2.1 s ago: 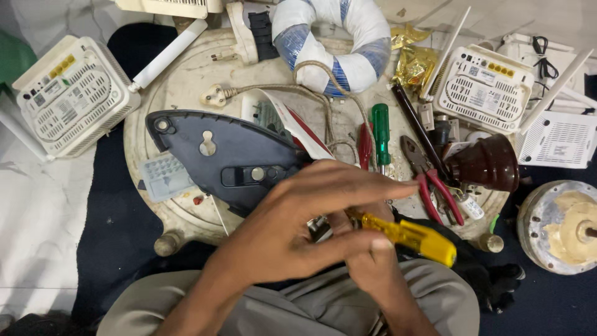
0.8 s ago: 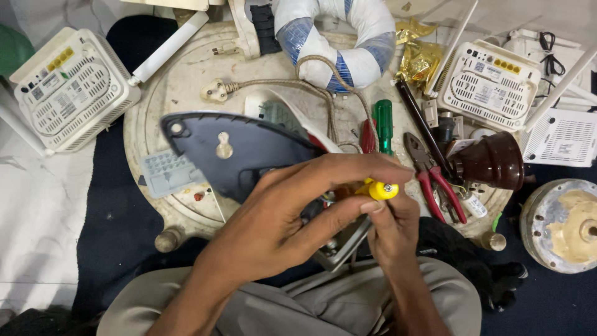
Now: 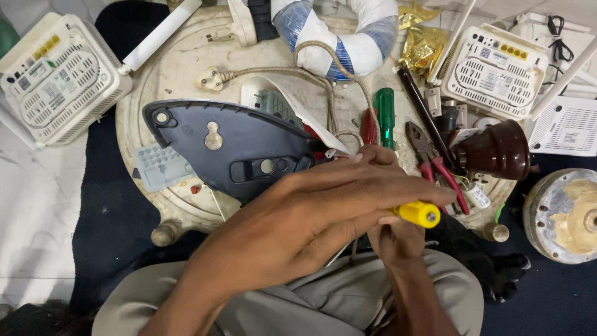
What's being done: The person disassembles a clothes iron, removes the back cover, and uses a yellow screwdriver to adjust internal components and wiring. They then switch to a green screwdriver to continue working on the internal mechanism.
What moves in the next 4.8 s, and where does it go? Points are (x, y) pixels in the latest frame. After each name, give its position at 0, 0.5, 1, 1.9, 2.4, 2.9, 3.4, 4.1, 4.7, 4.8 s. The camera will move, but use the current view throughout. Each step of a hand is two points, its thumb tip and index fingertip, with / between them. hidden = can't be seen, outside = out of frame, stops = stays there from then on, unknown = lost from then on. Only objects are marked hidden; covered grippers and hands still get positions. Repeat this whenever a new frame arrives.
yellow screwdriver: (416, 213) (403, 215) (404, 201) (392, 190) (386, 214) (392, 214) (396, 212) (395, 193) (403, 178) (403, 185)
disassembled clothes iron: (250, 156) (254, 158) (266, 144) (254, 157) (256, 160) (256, 165) (254, 162) (257, 163) (251, 164) (252, 164)
left hand: (388, 225)/(424, 192) (384, 229)/(414, 191) (390, 215)/(413, 183) (379, 212)/(397, 176) (379, 222)/(381, 192) (377, 219)/(389, 190) (370, 217)/(385, 183) (343, 209)/(354, 161) (342, 204)/(349, 169) (344, 206)/(351, 169)
right hand: (385, 219)/(370, 175) (368, 189)/(364, 156) (371, 192)/(359, 164) (360, 198)/(357, 169) (360, 206)/(355, 174) (384, 231)/(376, 168) (371, 226)/(352, 186) (384, 199)/(368, 179) (388, 189)/(380, 172) (387, 192)/(382, 172)

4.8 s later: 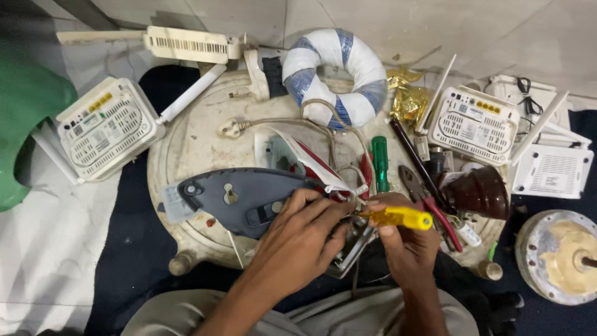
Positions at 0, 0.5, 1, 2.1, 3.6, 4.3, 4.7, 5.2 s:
yellow screwdriver: (396, 217) (387, 217) (418, 244) (424, 224) (411, 227) (422, 217) (336, 284) (336, 284)
left hand: (345, 234)/(350, 203) (345, 232)/(353, 200) (346, 233)/(357, 201) (350, 231)/(354, 205) (344, 225)/(350, 199) stops
right hand: (382, 223)/(378, 206) (367, 222)/(383, 204) (383, 218)/(392, 178) (381, 198)/(461, 192) (391, 224)/(431, 214) (416, 222)/(414, 202) (406, 215)/(396, 210) (383, 228)/(378, 227)

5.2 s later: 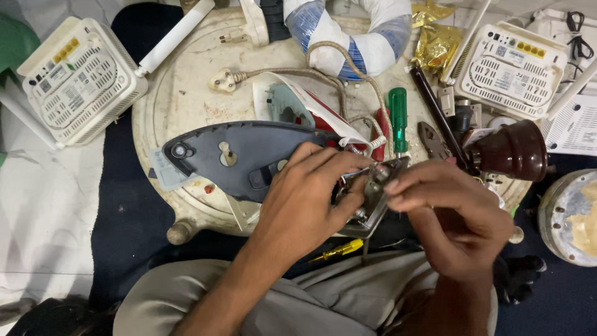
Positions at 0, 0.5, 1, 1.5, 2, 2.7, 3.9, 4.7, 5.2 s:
yellow screwdriver: (340, 250) (340, 250) (340, 250) (358, 244) hidden hidden (336, 187) (304, 178) (297, 174)
disassembled clothes iron: (263, 159) (274, 160) (295, 166) (303, 159) (302, 151) (294, 173) (322, 127) (348, 131) (347, 139)
left hand: (359, 190)/(363, 165) (362, 190)/(366, 157) (343, 254)/(350, 238) (342, 252)/(342, 252) (347, 247)/(349, 243) (351, 254)/(352, 251) (338, 200)/(337, 179) (304, 162)/(332, 152) (300, 160)/(322, 151)
right hand: (404, 196)/(399, 196) (375, 188)/(370, 178) (386, 189)/(387, 157) (391, 192)/(399, 144) (397, 199)/(406, 141) (400, 202)/(387, 170) (380, 170)/(401, 137) (382, 162)/(373, 152) (372, 169)/(384, 146)

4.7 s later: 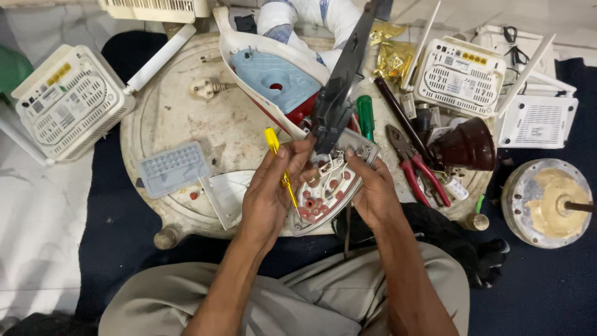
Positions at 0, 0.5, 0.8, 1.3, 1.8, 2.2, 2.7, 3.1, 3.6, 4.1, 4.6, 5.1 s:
yellow screwdriver: (281, 166) (275, 165) (273, 169) (284, 165) (273, 169) (277, 174) (278, 173) (278, 175) (273, 172) (273, 179) (274, 178) (285, 174)
left hand: (279, 150)/(305, 143) (276, 150)/(297, 143) (274, 150)/(292, 145) (280, 152)/(297, 147) (295, 173)/(289, 157) (298, 177)/(290, 165) (298, 178)/(293, 165) (298, 181)/(293, 165) (294, 177)/(286, 163) (286, 182)/(283, 169) (291, 183)/(287, 169) (299, 181)/(296, 169)
right hand: (351, 154)/(344, 147) (344, 161)/(353, 140) (338, 172)/(337, 156) (340, 180)/(348, 151) (343, 176)/(346, 156) (345, 163)/(346, 156) (347, 164)/(349, 158) (341, 173)/(346, 153) (340, 176)/(343, 152) (345, 166)/(346, 157) stops

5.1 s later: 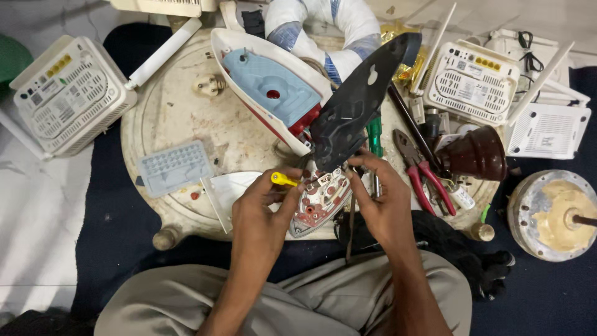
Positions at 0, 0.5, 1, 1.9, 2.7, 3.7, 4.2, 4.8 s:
yellow screwdriver: (285, 180) (283, 180) (285, 186) (289, 187) (302, 188) (301, 189) (302, 194) (293, 189)
left hand: (298, 187)/(296, 173) (298, 186)/(291, 173) (307, 187)/(286, 186) (308, 188)/(293, 187) (313, 190)/(301, 181) (317, 187)/(305, 182) (315, 192)/(299, 190) (311, 190)/(301, 179)

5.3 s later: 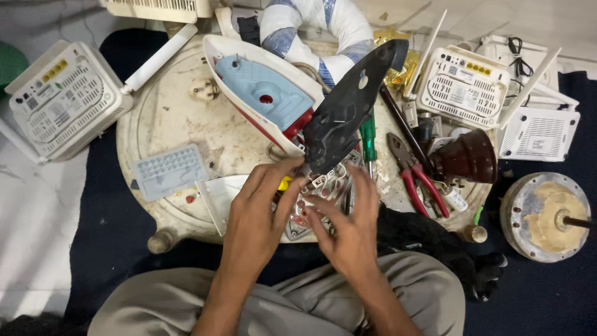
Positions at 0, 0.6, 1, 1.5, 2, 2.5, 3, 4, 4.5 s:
yellow screwdriver: (285, 184) (293, 184) (293, 183) (315, 192) (318, 191) (337, 197) (318, 178) (270, 170) (271, 169)
left hand: (300, 182)/(298, 155) (281, 169)/(287, 146) (280, 171)/(291, 146) (315, 202)/(322, 174) (317, 199)/(318, 176) (331, 206)/(336, 185) (321, 185)/(323, 161) (269, 161)/(264, 156) (269, 161)/(267, 162)
right hand: (310, 211)/(312, 197) (314, 216)/(309, 199) (314, 214)/(314, 194) (311, 200)/(317, 189) (312, 206)/(328, 183) (319, 205)/(324, 187) (323, 190)/(325, 178) (334, 191)/(334, 175) (319, 213)/(316, 184)

